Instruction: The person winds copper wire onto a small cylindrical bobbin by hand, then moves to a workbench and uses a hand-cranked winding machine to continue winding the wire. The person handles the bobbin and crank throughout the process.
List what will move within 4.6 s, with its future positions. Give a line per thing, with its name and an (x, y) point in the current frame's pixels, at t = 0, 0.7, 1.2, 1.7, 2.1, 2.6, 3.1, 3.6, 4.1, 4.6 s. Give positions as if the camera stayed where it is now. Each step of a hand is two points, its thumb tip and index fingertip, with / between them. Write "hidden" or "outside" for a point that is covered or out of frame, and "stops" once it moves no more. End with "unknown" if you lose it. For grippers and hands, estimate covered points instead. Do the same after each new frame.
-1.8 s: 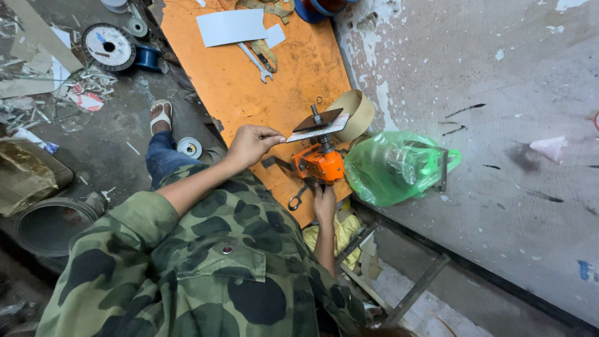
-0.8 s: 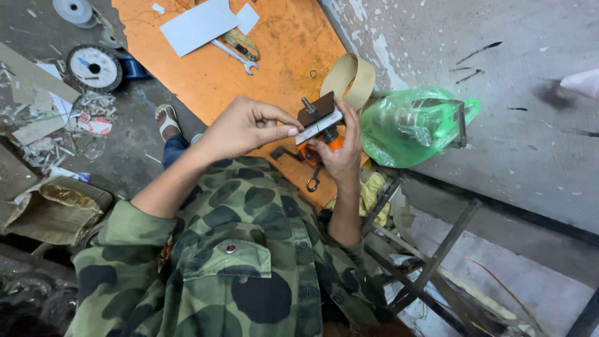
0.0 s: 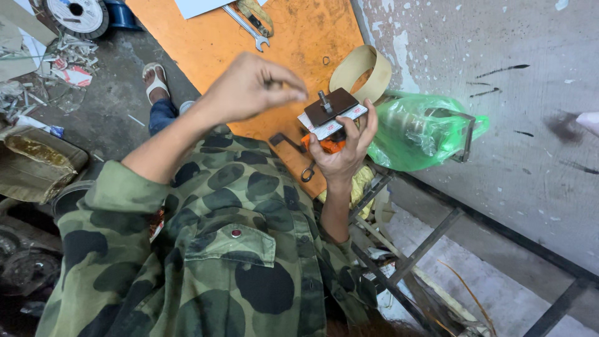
metal scissors: (310, 170) (310, 170) (310, 170) (310, 170) (310, 170) (315, 163) (313, 182) (271, 141) (322, 162) (326, 144)
left hand: (298, 97)/(301, 91) (291, 65)/(289, 51) outside (305, 70)/(305, 66) (235, 82)/(238, 83) (229, 92)/(228, 89) (237, 93)/(237, 88) (230, 94)/(228, 88) (253, 111)/(251, 108) (311, 95)/(313, 95)
right hand: (310, 130)/(342, 114) (309, 126)/(343, 108) (335, 156)/(361, 144) (311, 170)/(321, 157) (313, 166)/(330, 155) (305, 165)/(322, 153) (308, 192)/(316, 172) (266, 154)/(276, 121) (313, 177)/(325, 160) (300, 108)/(300, 103)

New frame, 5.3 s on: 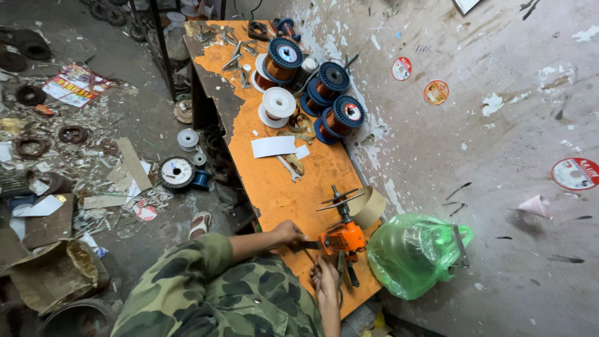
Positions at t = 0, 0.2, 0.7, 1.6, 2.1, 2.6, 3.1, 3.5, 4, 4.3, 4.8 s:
short piece of copper wire: (310, 256) hidden hidden (299, 276) (300, 264) (305, 268) (311, 271) (312, 268) (309, 267) (309, 265) hidden
left hand: (310, 239)/(305, 240) (311, 250)/(311, 254) (312, 241)/(309, 249) (295, 265)/(292, 267) (288, 289)/(287, 281) outside outside outside outside outside (334, 233)/(339, 180)
right hand: (318, 253)/(315, 254) (310, 263)/(303, 260) (298, 260)/(295, 254) (304, 281)/(295, 284) (299, 268)/(294, 267) (311, 284)/(309, 280) (322, 282)/(320, 277) (323, 279)/(321, 273) (318, 278)/(315, 272) (314, 280)/(311, 273) (341, 268)/(344, 260)

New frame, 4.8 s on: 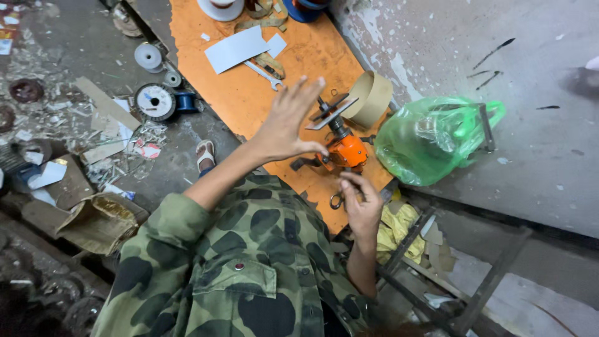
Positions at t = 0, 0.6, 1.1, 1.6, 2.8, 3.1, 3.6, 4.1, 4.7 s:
dark brown square plate: (329, 107) (334, 102) (335, 104) (333, 101) (321, 97) stops
white printed square card: (333, 114) (340, 108) (342, 110) (340, 105) (328, 105) stops
left hand: (327, 152)/(319, 83) (326, 119)/(335, 88) (328, 119)/(336, 91) (331, 114)/(336, 88) (316, 121)/(322, 89) (314, 120)/(321, 93) (318, 87)/(322, 74) (327, 83)/(332, 69) (326, 85)/(327, 72)
right hand: (344, 181)/(346, 172) (334, 129)/(339, 115) (337, 128)/(349, 113) (336, 126)/(348, 108) (309, 115)/(328, 87) (310, 110)/(329, 86) (314, 101)/(329, 85) stops

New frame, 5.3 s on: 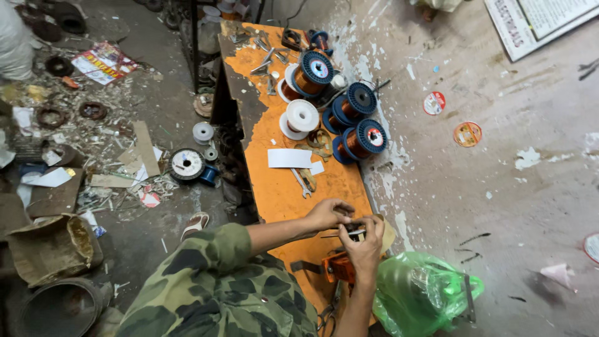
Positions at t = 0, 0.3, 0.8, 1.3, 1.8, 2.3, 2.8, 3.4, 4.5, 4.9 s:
left hand: (350, 220)/(354, 212) (350, 220)/(356, 215) (350, 219)/(356, 209) (345, 228)/(349, 219) (342, 210)/(349, 212) (339, 210)/(344, 209) (352, 213)/(358, 209) (355, 216)/(356, 209) (354, 213)/(355, 209) (354, 212)/(357, 208)

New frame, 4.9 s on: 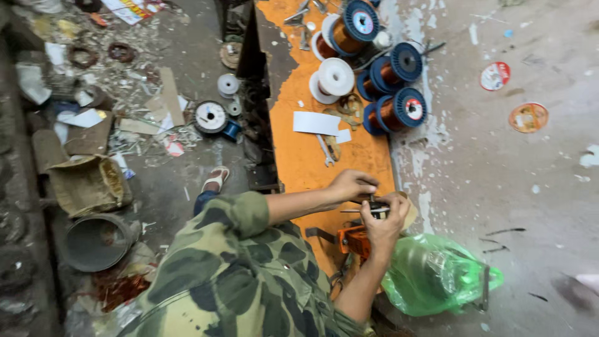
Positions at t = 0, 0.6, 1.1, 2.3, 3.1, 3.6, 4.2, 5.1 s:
dark brown square plate: (374, 203) (369, 206) (368, 205) (364, 208) (312, 180) (300, 187) (300, 187) (295, 121)
white printed square card: (376, 210) (372, 216) (371, 215) (364, 214) (307, 187) (298, 187) stops
small metal nut: (372, 194) (370, 197) (367, 191) (301, 144) stops
left hand: (375, 188)/(378, 184) (371, 194)/(374, 189) (367, 188)/(368, 184) (350, 217)/(360, 201) (294, 175)/(308, 171) (283, 183)/(289, 180) (301, 166)/(297, 165) (289, 118)/(284, 108)
right hand: (365, 203)/(381, 200) (364, 208)/(380, 206) (362, 207)/(379, 204) (371, 222)/(380, 203) (314, 197)/(314, 182) (293, 207)/(302, 194) (302, 198)/(305, 197) (304, 196)/(304, 198)

